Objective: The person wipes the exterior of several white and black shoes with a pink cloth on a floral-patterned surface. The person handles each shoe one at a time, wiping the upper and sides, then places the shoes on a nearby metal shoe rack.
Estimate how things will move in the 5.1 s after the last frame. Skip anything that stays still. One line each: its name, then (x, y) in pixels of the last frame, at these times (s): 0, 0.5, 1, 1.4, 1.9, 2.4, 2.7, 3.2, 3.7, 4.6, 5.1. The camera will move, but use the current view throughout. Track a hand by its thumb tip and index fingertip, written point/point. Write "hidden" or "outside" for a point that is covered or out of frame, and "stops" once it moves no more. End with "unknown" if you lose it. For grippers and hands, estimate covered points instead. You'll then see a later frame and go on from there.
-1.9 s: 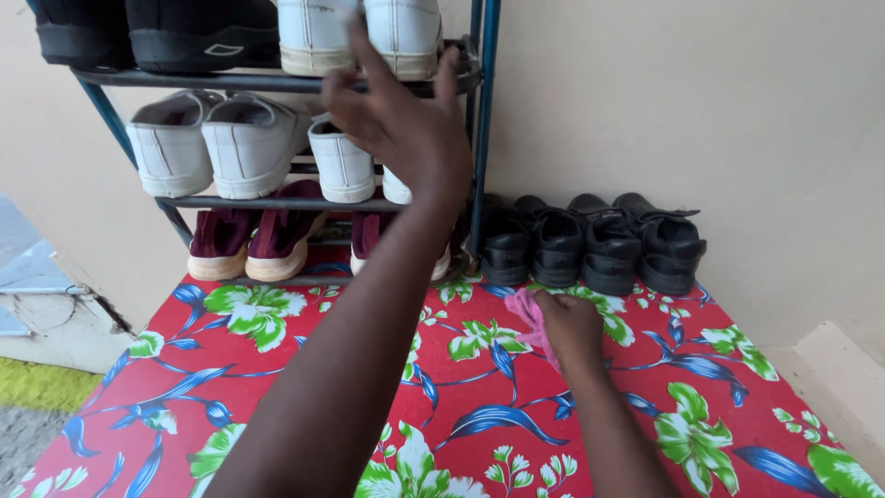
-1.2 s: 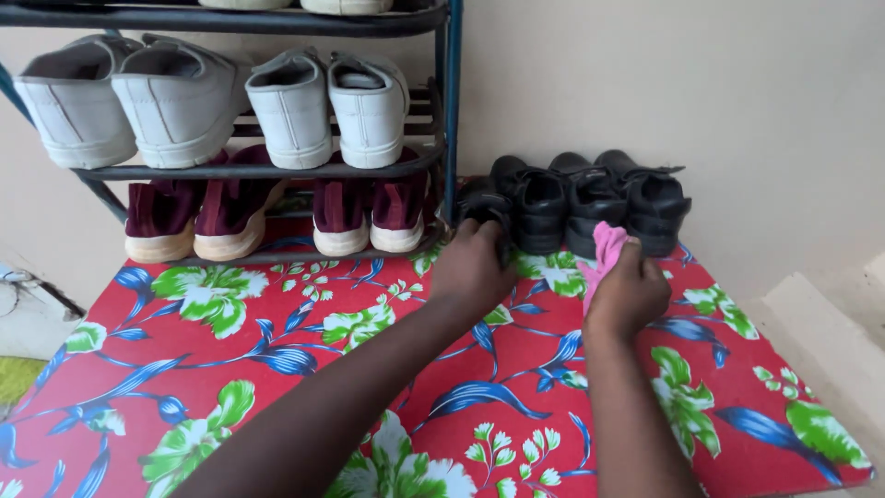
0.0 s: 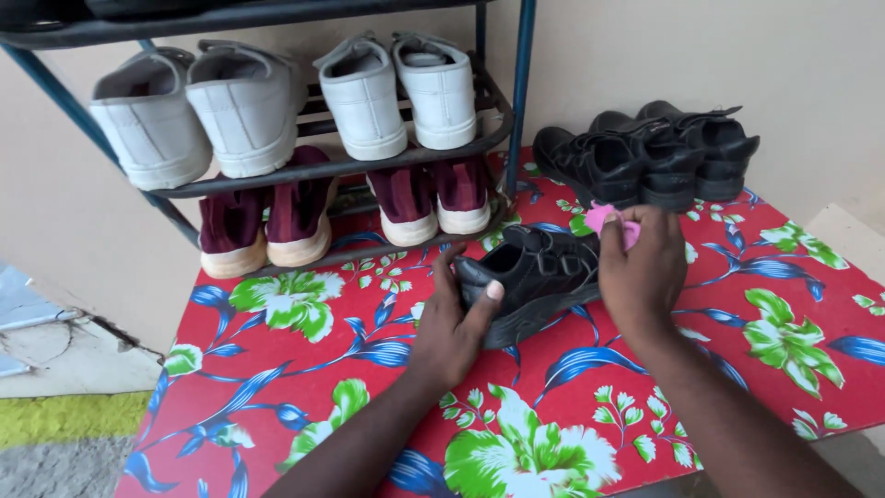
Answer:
pink cloth: (608, 224) (493, 287) (605, 214) (544, 247) (535, 250) (599, 238) (493, 276) (471, 305) (621, 210) (620, 188) (499, 293)
black strap shoe: (536, 281) (556, 257) (518, 265) (515, 268) (509, 271) (520, 273) (534, 251) (531, 248) (506, 262) (535, 276) (534, 260)
left hand: (495, 286)/(463, 250) (484, 290)/(465, 260) (461, 265)/(456, 251) (466, 267)/(456, 250) (469, 271)/(455, 254) (477, 277)/(461, 265) (466, 279)/(465, 261) (455, 267)/(459, 271) (502, 312)/(439, 263) (483, 319)/(494, 252) (477, 314)/(507, 253)
right hand: (610, 220)/(627, 220) (470, 328)/(473, 310) (596, 214)/(609, 197) (537, 257)/(543, 244) (538, 264)/(540, 245) (594, 229)/(607, 219) (495, 311)/(487, 280) (481, 353)/(465, 330) (624, 213)/(631, 204) (618, 197)/(628, 189) (512, 309)/(499, 283)

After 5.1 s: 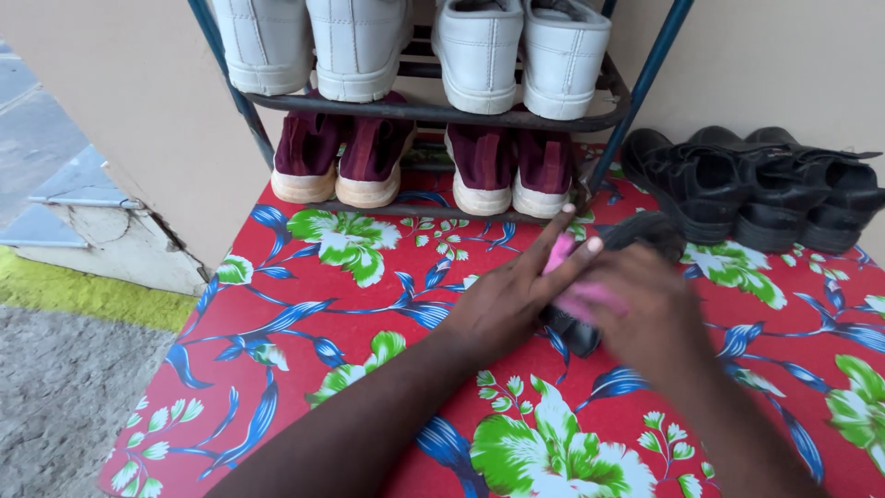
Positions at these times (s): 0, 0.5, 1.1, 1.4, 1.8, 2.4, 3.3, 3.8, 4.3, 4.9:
pink cloth: (574, 281) (533, 327) (537, 275) (618, 303) (693, 232) (627, 262) (663, 250) (673, 251) (650, 262) (611, 320)
black strap shoe: (622, 256) (588, 264) (620, 264) (585, 313) (613, 301) (608, 314) (623, 302) (617, 298) (640, 328) (666, 278)
left hand: (538, 300)/(595, 241) (548, 294)/(527, 198) (574, 324)/(504, 183) (565, 354)/(580, 221) (554, 355)/(587, 226) (543, 317)/(594, 239) (553, 313)/(594, 255) (550, 315)/(588, 252) (564, 332)/(622, 274) (562, 338)/(608, 257)
right hand: (584, 302)/(578, 270) (563, 375)/(534, 330) (545, 311)/(540, 270) (584, 243)/(585, 228) (705, 218)/(714, 211) (642, 275)/(639, 254) (685, 248)/(676, 238) (673, 271)/(667, 242) (671, 275)/(662, 248) (611, 348)/(603, 309)

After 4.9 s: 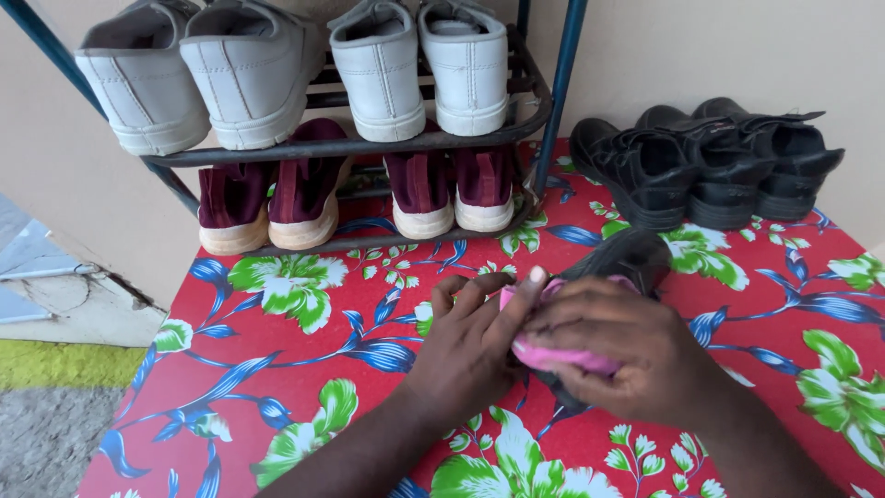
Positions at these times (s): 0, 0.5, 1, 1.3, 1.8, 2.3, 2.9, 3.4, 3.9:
pink cloth: (553, 339) (676, 268) (618, 250) (603, 298) (685, 268) (620, 272) (624, 256) (576, 315) (687, 274)
black strap shoe: (608, 284) (582, 306) (589, 324) (583, 334) (589, 309) (577, 320) (586, 317) (589, 306) (586, 302)
left hand: (517, 358)/(541, 272) (526, 363)/(527, 252) (519, 362)/(551, 269) (519, 351)/(553, 274) (512, 354)/(545, 265) (512, 351)/(537, 262) (514, 360)/(541, 286) (515, 345)/(545, 290) (507, 351)/(533, 278)
right hand: (559, 367)/(541, 329) (682, 253)/(694, 230) (646, 252)/(625, 240) (606, 318)/(589, 287) (668, 245)/(675, 224) (624, 291)/(619, 265) (627, 255)/(619, 242) (566, 327)/(558, 299) (685, 236)/(695, 227)

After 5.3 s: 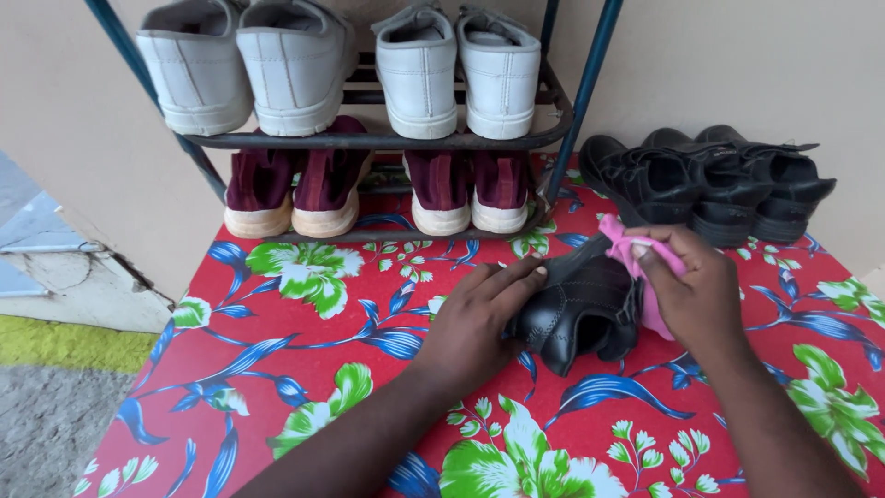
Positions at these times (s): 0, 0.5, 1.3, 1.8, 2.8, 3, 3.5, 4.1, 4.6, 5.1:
pink cloth: (642, 266) (589, 282) (562, 296) (659, 305) (610, 259) (618, 253) (621, 250) (631, 276) (644, 268) (564, 309)
black strap shoe: (581, 304) (575, 328) (545, 281) (554, 275) (565, 289) (581, 309) (580, 302) (571, 298) (574, 304) (559, 297)
left hand: (517, 348)/(542, 273) (529, 357)/(546, 261) (533, 320)/(491, 288) (509, 289)/(480, 281) (554, 348)/(526, 304) (553, 383)/(536, 296) (541, 368)/(519, 284) (510, 314)/(547, 264) (509, 324)/(550, 275) (511, 321)/(535, 272)
right hand: (639, 251)/(632, 236) (589, 296)/(577, 267) (580, 338)/(558, 300) (670, 307)/(683, 276) (637, 309)/(632, 256) (654, 279)/(641, 246) (625, 257)/(618, 234) (629, 261)/(624, 239) (642, 255)/(641, 229) (580, 332)/(567, 296)

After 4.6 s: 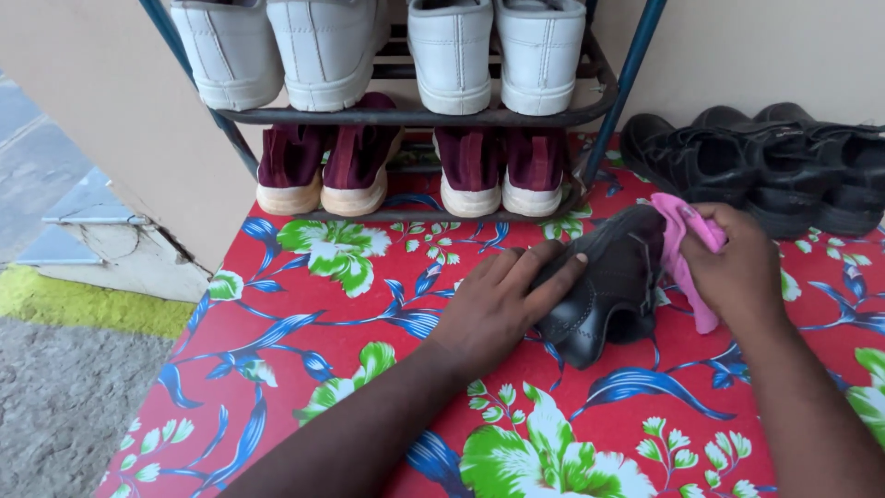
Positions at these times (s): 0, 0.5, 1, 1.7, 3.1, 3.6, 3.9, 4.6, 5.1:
pink cloth: (686, 252) (595, 293) (678, 251) (631, 309) (690, 222) (686, 305) (796, 281) (585, 258) (702, 219)
black strap shoe: (606, 288) (590, 279) (607, 299) (670, 202) hidden hidden hidden hidden hidden
black strap shoe: (690, 160) (690, 160) (690, 160) (690, 160) (690, 160) (630, 239) (643, 291) (644, 254) (605, 255)
left hand: (534, 306)/(581, 256) (537, 304)/(565, 252) (541, 314)/(593, 258) (599, 297)/(546, 190) outside (625, 336)/(579, 205) (595, 346)/(575, 240) (585, 316)/(544, 252) (595, 301)/(526, 258)
right hand: (684, 238)/(685, 209) (611, 317)/(599, 278) (671, 227)/(677, 210) (666, 235)/(682, 207) (698, 200)/(746, 130) (698, 291)/(703, 214) (809, 275)/(854, 248) (594, 327)/(578, 272) (732, 255)/(713, 200)

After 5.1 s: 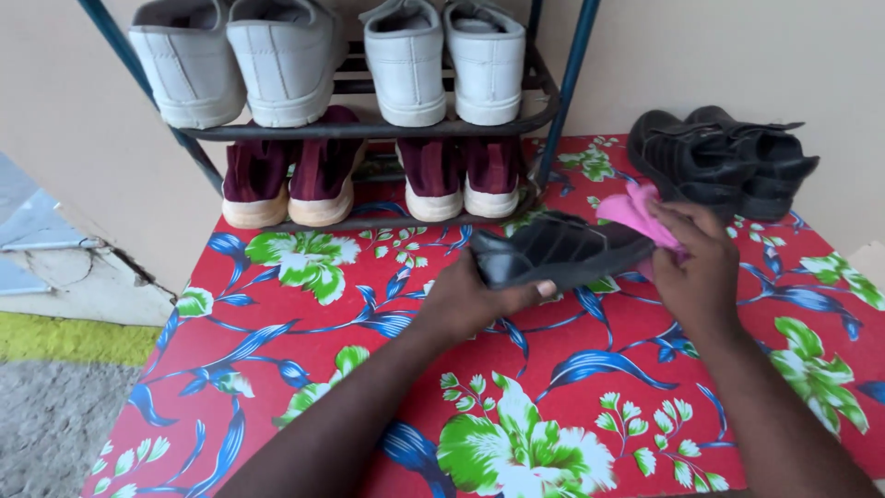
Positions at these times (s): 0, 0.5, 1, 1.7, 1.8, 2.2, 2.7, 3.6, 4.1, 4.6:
pink cloth: (639, 216) (546, 265) (585, 265) (646, 240) (625, 259) (657, 257) (645, 275) (631, 279) (640, 280) (723, 240)
black strap shoe: (560, 252) (575, 254) (540, 253) (599, 289) (600, 312) (613, 309) hidden hidden hidden hidden
left hand: (550, 294)/(489, 258) (540, 336)/(485, 269) (550, 321)/(493, 244) (536, 313)/(586, 262) (546, 320)/(605, 274) (539, 320)/(586, 276) (488, 175)/(409, 40) outside outside (510, 296)/(518, 246)
right hand: (666, 247)/(647, 199) (546, 327)/(547, 275) (611, 285)/(604, 283) (664, 255)/(644, 236) (641, 281)/(622, 267) (668, 233)/(670, 232) (668, 230)/(670, 235) (655, 230)/(660, 234) (665, 242)/(698, 218) (710, 202)/(716, 155)

